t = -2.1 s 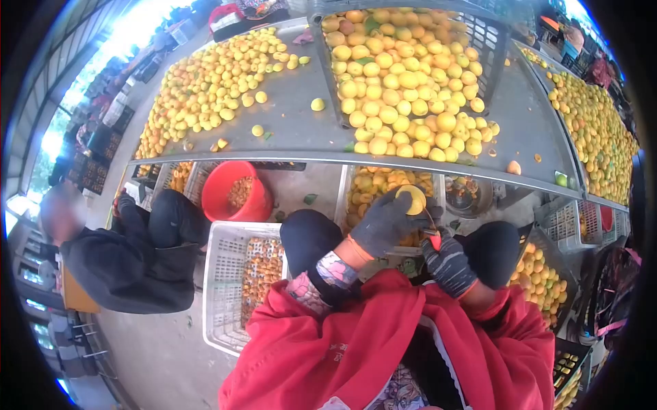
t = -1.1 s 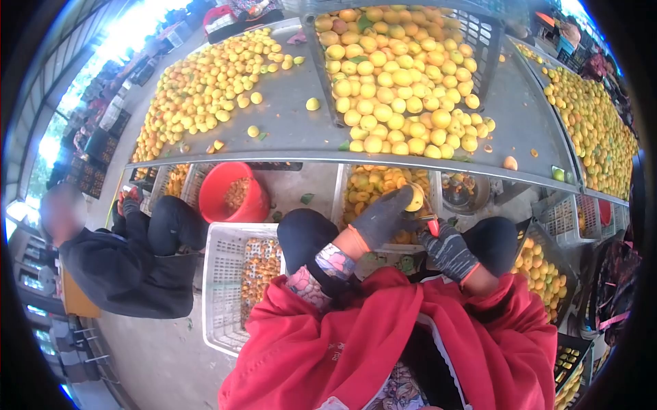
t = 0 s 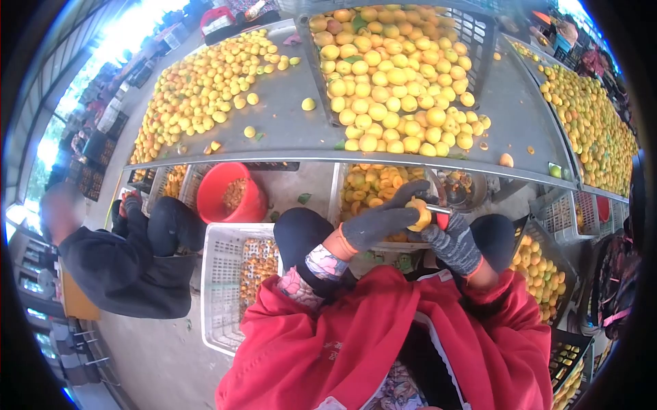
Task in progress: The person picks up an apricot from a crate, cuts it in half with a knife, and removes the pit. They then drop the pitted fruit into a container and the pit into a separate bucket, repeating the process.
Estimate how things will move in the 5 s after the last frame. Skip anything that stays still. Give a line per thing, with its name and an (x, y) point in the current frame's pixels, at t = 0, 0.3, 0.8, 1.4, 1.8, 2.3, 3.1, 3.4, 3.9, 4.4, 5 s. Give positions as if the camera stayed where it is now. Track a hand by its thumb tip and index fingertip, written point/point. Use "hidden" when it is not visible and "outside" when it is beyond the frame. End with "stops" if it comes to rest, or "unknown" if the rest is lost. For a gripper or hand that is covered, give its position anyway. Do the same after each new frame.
curved knife with red handle: (439, 210) (436, 214) (447, 207) (457, 173) (492, 183) (493, 177) (429, 219) (423, 237) (429, 234) (421, 236) (453, 229)
yellow apricot: (419, 215) (419, 218) (429, 207) (395, 204) (416, 220) (422, 227) (417, 215) (411, 215) hidden hidden hidden
left hand: (415, 216)/(424, 188) (414, 221)/(418, 192) (425, 206)/(425, 183) (377, 181)/(408, 199) (404, 193)/(422, 220) (426, 242)/(418, 202) (405, 188)/(422, 215) (420, 227)/(419, 208) (380, 175)/(403, 185) (334, 216)/(336, 202) (331, 173)/(322, 161)
right hand: (419, 232)/(418, 207) (416, 235)/(424, 204) (423, 222)/(423, 204) (438, 179)/(432, 175) (465, 172)/(456, 189) (463, 176)/(459, 192) (419, 223)/(423, 201) (418, 241)/(422, 220) (425, 238)/(428, 217) (422, 239)/(420, 214) (435, 228)/(441, 215)

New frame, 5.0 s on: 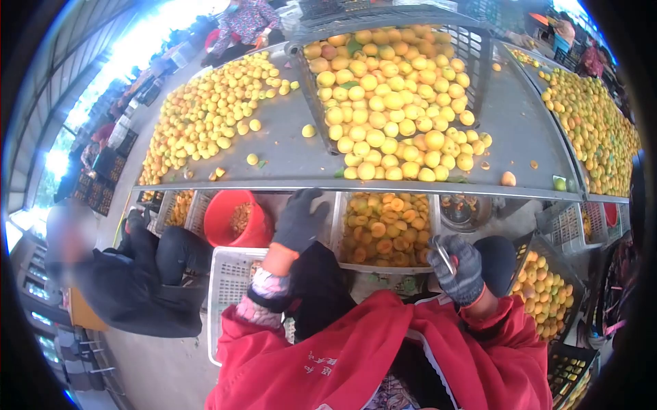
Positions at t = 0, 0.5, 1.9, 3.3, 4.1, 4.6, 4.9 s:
curved knife with red handle: (447, 259) (435, 253) (431, 229) (421, 155) (417, 159) (420, 159) (416, 173)
yellow apricot: (394, 174) (402, 166) (396, 217) (395, 136) (380, 131) (381, 125) (375, 128)
left hand: (326, 206)/(318, 194) (392, 172)/(387, 162) (402, 231)/(412, 214) (416, 161)/(414, 144) (386, 151)/(392, 144) (395, 160)/(392, 135) (392, 160)/(389, 140)
right hand: (428, 259)/(435, 246) (430, 267)/(437, 255) (426, 244)/(427, 234) (421, 193)/(414, 185) (409, 170)/(407, 164) (415, 172)/(413, 165) (410, 184)/(412, 175)

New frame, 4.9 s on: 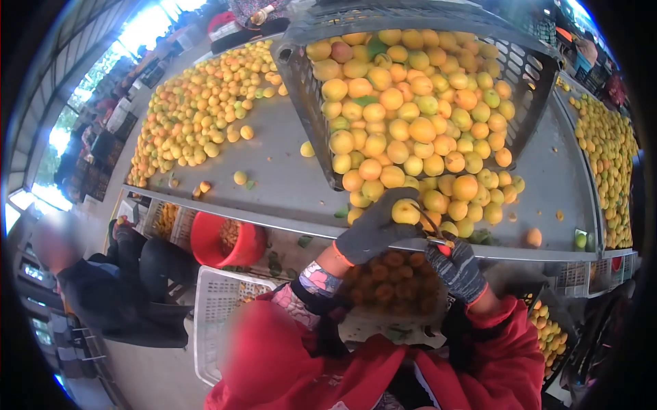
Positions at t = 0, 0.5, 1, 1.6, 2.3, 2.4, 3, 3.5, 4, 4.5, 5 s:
curved knife with red handle: (439, 240) (435, 243) (431, 242) (428, 245) (426, 244) (429, 243) (429, 243) (446, 238) (444, 229) (443, 214) (427, 232)
yellow apricot: (406, 212) (403, 215) (406, 208) (414, 214) (415, 215) (414, 217) (417, 220) (423, 241) (425, 230) (422, 218) (412, 228)
left hand: (414, 231)/(415, 198) (410, 233)/(411, 199) (410, 223)/(416, 202) (406, 217)/(421, 210) (412, 221)/(423, 214) (411, 223)/(422, 214) (412, 210)/(432, 223) (416, 224)/(434, 227) (412, 225)/(421, 204) (410, 218)/(416, 198) (402, 223)/(412, 206)
right hand: (430, 255)/(434, 240) (427, 258)/(436, 240) (425, 256)/(432, 242) (419, 255)/(421, 245) (413, 257)/(419, 243) (415, 258)/(421, 244) (418, 257)/(422, 249) (422, 262)/(431, 230) (427, 247)/(424, 228) (410, 250)/(419, 224) (404, 245)/(415, 220)

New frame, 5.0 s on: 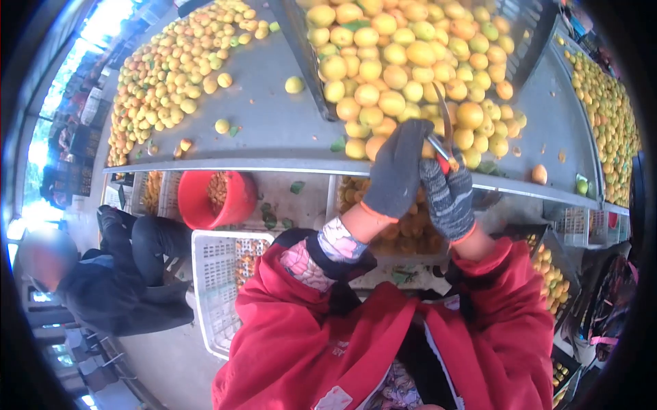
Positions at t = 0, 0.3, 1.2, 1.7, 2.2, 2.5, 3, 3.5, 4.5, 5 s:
curved knife with red handle: (445, 153) (445, 145) (443, 132) (443, 144) (447, 141) (450, 137) (469, 117) (476, 133) (539, 139) (538, 143)
yellow apricot: (427, 149) (424, 143) (424, 146) (424, 147) (433, 142) (434, 142) (437, 144) (435, 163) (454, 186) (446, 196)
left hand: (417, 142)/(424, 125) (417, 133)/(423, 114) (417, 134)/(418, 122) (413, 147)/(411, 117) (427, 143)/(428, 111) (417, 131)/(428, 114) (429, 159)/(430, 119) (440, 173)/(446, 154) (441, 197)/(450, 163) (445, 215)/(455, 183)
right hand: (421, 168)/(429, 141) (417, 165)/(424, 139) (413, 163)/(415, 139) (421, 163)/(431, 131) (421, 167)/(424, 140) (421, 169)/(421, 143) (467, 136)/(447, 135) (456, 152)/(458, 128) (515, 128)/(508, 139) (512, 133)/(505, 152)

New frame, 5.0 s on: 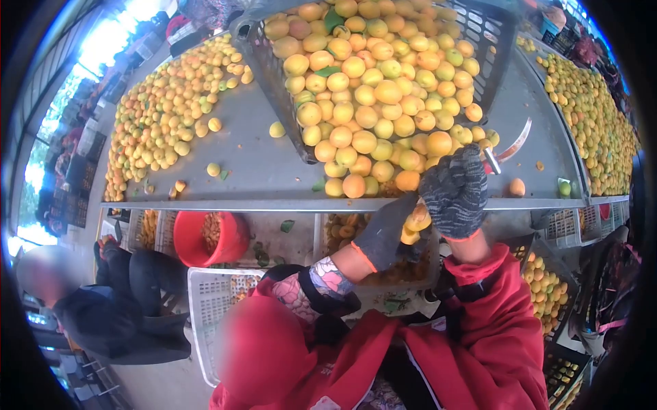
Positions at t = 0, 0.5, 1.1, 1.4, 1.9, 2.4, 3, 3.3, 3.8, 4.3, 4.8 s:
curved knife with red handle: (495, 160) (494, 158) (526, 170) (509, 181) (498, 168) (497, 163) (409, 194) (393, 213) (397, 195) (441, 191) (449, 159)
yellow apricot: (416, 222) (418, 224) (420, 207) (420, 206) (415, 209) (411, 211) (397, 212) (395, 213) (391, 215) (402, 209) hidden
left hand: (417, 240)/(422, 209) (426, 243)/(430, 216) (419, 230)/(415, 196) (418, 211)/(414, 188) (417, 214)/(411, 193) (423, 235)/(425, 201) (402, 215)/(403, 185) (402, 215)/(403, 192) (400, 214)/(395, 183) (407, 217)/(404, 188) (397, 229)/(393, 217)
right hand: (468, 156)/(462, 174) (478, 150)/(469, 175) (490, 152)/(480, 173) (482, 171)/(467, 170) (466, 162)/(457, 168) (473, 156)/(464, 174) (402, 207)/(405, 179) (397, 214)/(403, 187) (404, 207)/(403, 181) (415, 190)/(419, 177) (427, 178)/(424, 178)

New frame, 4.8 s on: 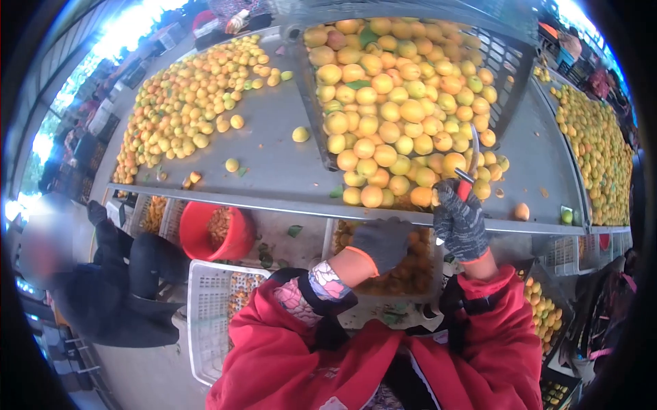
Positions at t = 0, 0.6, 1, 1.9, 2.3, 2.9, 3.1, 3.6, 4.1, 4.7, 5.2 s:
curved knife with red handle: (466, 177) (460, 188) (471, 191) (457, 188) (437, 198) (415, 213) (413, 217) (415, 212) (433, 199) (419, 215) (418, 216)
orange-yellow apricot: hidden hidden hidden (370, 147) (408, 196) (399, 210) (396, 214) (397, 210) (387, 192) (382, 189) (381, 189)
left hand: (410, 240)/(407, 228) (291, 232)/(297, 226) (236, 318)/(231, 312) (379, 157)/(362, 137) (405, 196)/(416, 179) (412, 230)/(409, 201) (410, 232)/(407, 205) (411, 229)/(407, 204) (386, 192)/(396, 176) (380, 189)/(391, 175) (378, 189)/(388, 174)
right hand: (445, 192)/(442, 192) (442, 200)/(445, 195) (456, 201)/(457, 198) (445, 200)/(451, 198) (432, 219)/(431, 202) (416, 224)/(420, 210) (415, 226)/(418, 211) (408, 233)/(405, 215) (417, 225)/(414, 211) (417, 228)/(423, 212) (417, 228)/(423, 210)

